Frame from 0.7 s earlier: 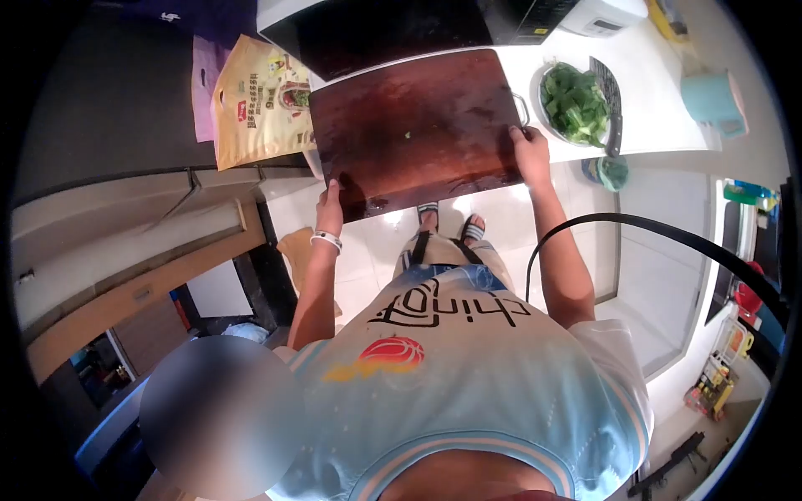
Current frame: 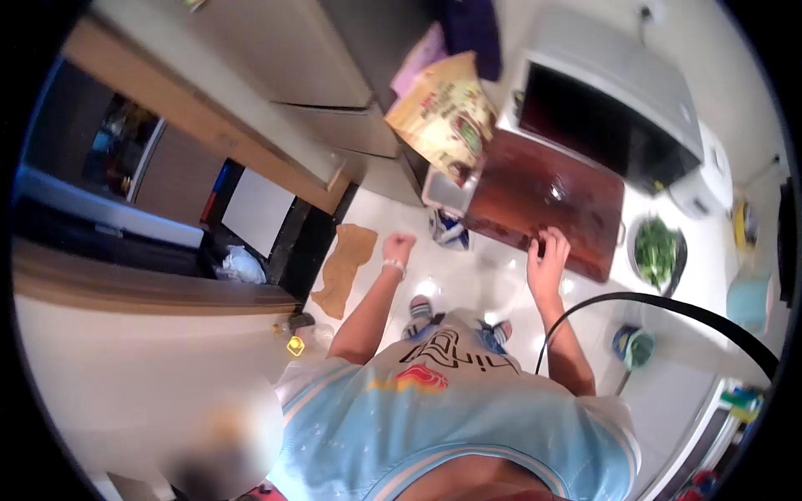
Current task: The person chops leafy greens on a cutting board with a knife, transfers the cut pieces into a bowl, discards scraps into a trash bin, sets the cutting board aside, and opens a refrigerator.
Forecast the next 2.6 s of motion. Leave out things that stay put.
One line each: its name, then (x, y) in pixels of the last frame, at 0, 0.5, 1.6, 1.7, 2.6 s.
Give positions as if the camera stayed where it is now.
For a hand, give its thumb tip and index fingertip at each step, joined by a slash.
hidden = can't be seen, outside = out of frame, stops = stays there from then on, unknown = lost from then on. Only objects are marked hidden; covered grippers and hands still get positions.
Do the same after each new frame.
dark wooden cutting board: (546, 203) (533, 194) (533, 194) (533, 194) hidden
refrigerator door: (282, 50) (282, 50) (247, 33) (229, 46) (418, 96)
left hand: (412, 237)/(410, 241) (298, 312)/(301, 319) (241, 210)/(244, 213) (243, 207)/(245, 211) (287, 196)/(291, 196)
right hand: (535, 244)/(542, 233) (319, 131)/(323, 132) (270, 143)/(270, 142) (260, 166)/(263, 161) (387, 288)/(406, 273)

